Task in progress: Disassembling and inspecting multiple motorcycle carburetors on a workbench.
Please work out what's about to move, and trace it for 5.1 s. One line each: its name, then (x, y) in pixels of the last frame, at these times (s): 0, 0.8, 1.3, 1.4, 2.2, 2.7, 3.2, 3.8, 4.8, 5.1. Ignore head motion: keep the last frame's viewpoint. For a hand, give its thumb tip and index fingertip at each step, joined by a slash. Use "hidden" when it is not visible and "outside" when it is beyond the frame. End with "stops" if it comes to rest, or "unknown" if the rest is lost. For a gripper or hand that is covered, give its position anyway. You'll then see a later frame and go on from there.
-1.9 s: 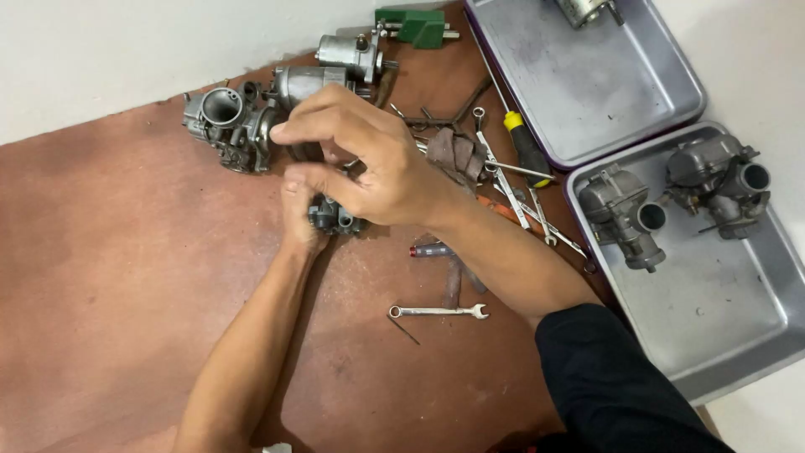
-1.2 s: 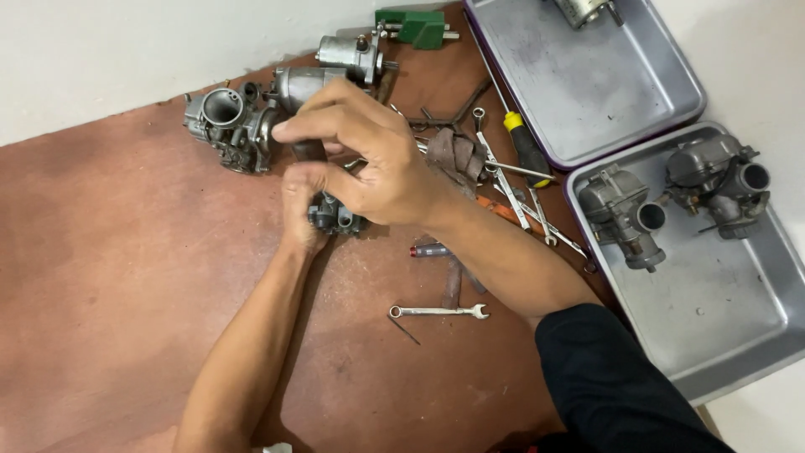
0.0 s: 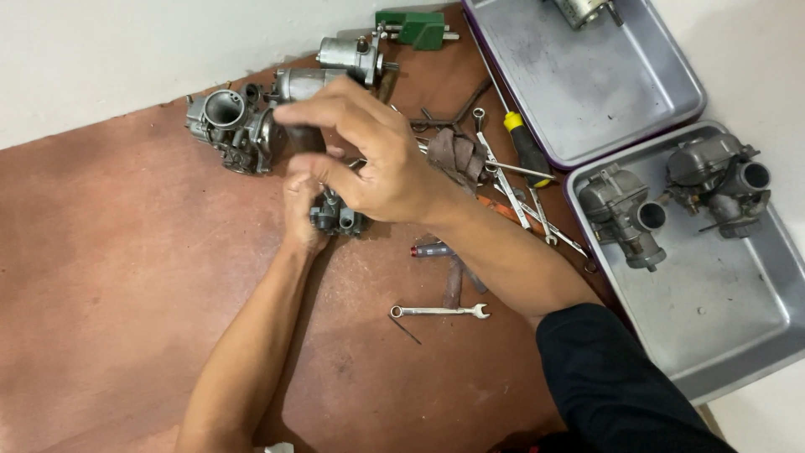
left hand: (314, 177)/(335, 165) (310, 178)/(341, 160) (317, 176)/(337, 163) (316, 181)/(340, 172) (317, 181)/(337, 159) (308, 181)/(327, 151) (322, 175)/(338, 158) (319, 174)/(343, 157) (317, 182)/(338, 181) (323, 173)/(336, 153)
right hand: (290, 155)/(282, 119) (303, 147)/(280, 111) (307, 147)/(278, 106) (285, 180)/(276, 112) (299, 145)/(281, 105) (282, 160)/(277, 122) (307, 166)/(272, 113) (308, 152)/(276, 114) (279, 182)/(277, 125) (281, 182)/(274, 123)

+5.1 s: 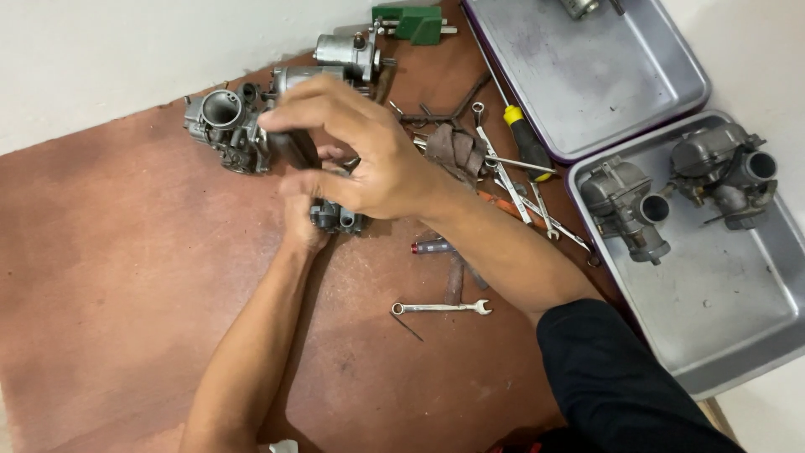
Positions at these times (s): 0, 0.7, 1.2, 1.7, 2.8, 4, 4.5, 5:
small grey carburetor: (337, 216) (336, 213) (334, 212) (334, 217) (324, 214) (326, 193) (343, 197) (342, 199)
brown-handled screwdriver: (298, 148) (299, 141) (294, 138) (334, 151) hidden (341, 244) (381, 246) (357, 151)
left hand: (323, 171)/(336, 151) (312, 176)/(332, 156) (317, 180)/(328, 186) (313, 176)/(341, 182) (322, 172)/(340, 173) stops
right hand: (277, 182)/(267, 122) (284, 158)/(274, 119) (305, 149)/(269, 113) (313, 156)/(312, 148) (327, 190)/(340, 183) (352, 249)/(355, 244) (353, 315)/(351, 310) (322, 183)/(308, 124)

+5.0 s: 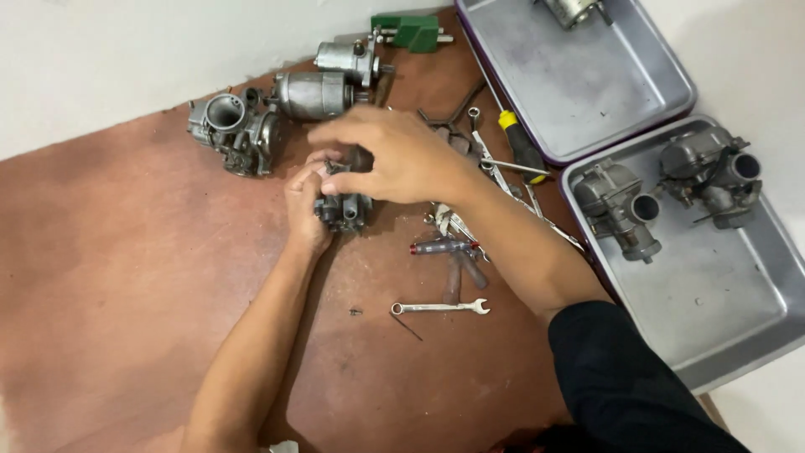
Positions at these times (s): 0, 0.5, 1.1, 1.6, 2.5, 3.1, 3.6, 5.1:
brown-handled screwdriver: (360, 159) (355, 132) (352, 153) (357, 152) (344, 116) (335, 105) (314, 95) (298, 104)
left hand: (322, 171)/(340, 177) (308, 158)/(336, 147) (289, 165)/(334, 162) (316, 187)/(336, 179) (330, 192)/(351, 179) (331, 189)/(346, 172) (323, 184)/(340, 170) (318, 179)/(336, 172)
right hand: (325, 189)/(313, 133) (332, 139)/(338, 146) (330, 174)/(339, 166) (329, 181)/(331, 175) (330, 66)/(325, 89) (299, 82)/(294, 103) (274, 70)/(292, 108) (265, 123)/(267, 89)

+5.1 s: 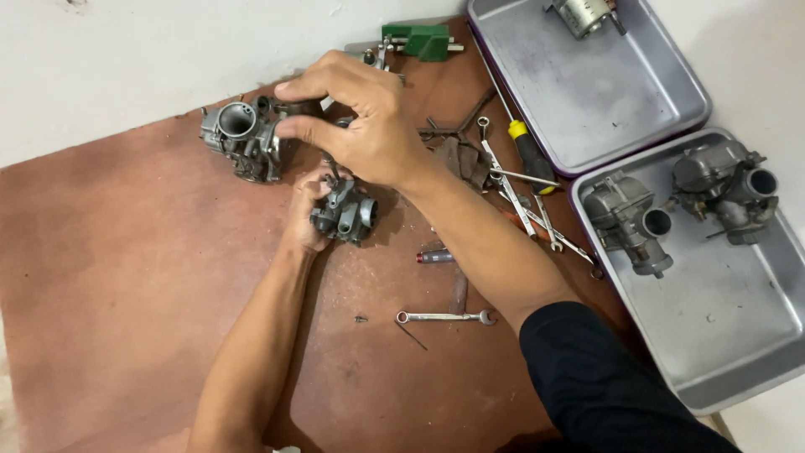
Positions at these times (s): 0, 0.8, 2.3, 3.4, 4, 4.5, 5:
right hand: (278, 131)/(280, 99) (286, 128)/(278, 94) (300, 114)/(281, 107) (313, 113)/(291, 78) (319, 113)/(289, 87) (313, 112)/(292, 77) (295, 124)/(287, 96)

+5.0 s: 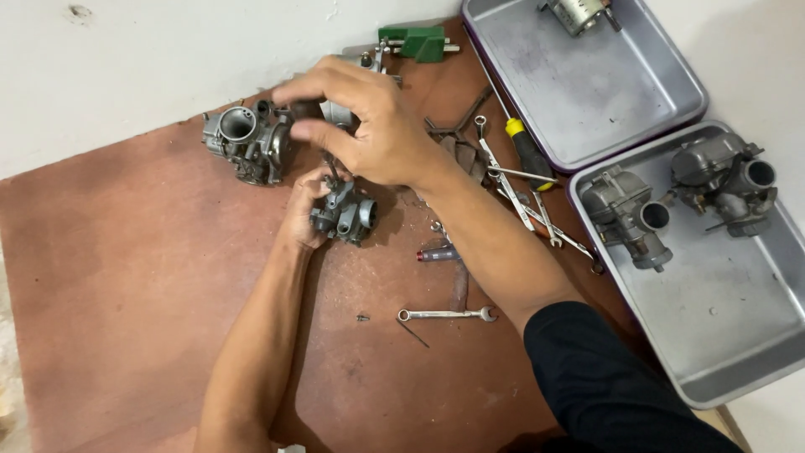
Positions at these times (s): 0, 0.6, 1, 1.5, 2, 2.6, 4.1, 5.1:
right hand: (288, 130)/(278, 102) (298, 126)/(276, 82) (314, 115)/(283, 96) (311, 119)/(281, 85) (293, 129)/(273, 86) (298, 120)/(276, 81) (300, 115)/(272, 93) (281, 133)/(277, 99)

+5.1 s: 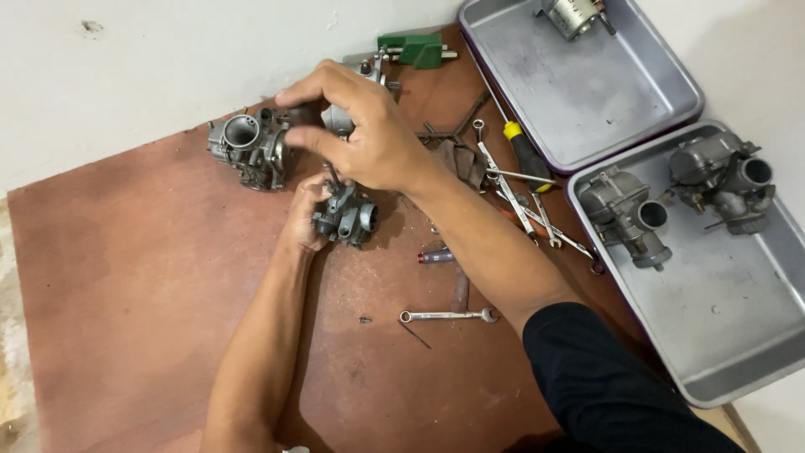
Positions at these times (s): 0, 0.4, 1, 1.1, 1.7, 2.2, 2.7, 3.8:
brown-handled screwdriver: (308, 120) (309, 111) (303, 118) (306, 122) (305, 120) (304, 120) (310, 112) (347, 163)
right hand: (288, 140)/(283, 107) (305, 119)/(283, 92) (308, 119)/(277, 93) (284, 154)/(279, 104) (287, 140)/(275, 104) (296, 135)/(277, 103) (308, 123)/(281, 94) (340, 186)/(339, 186)

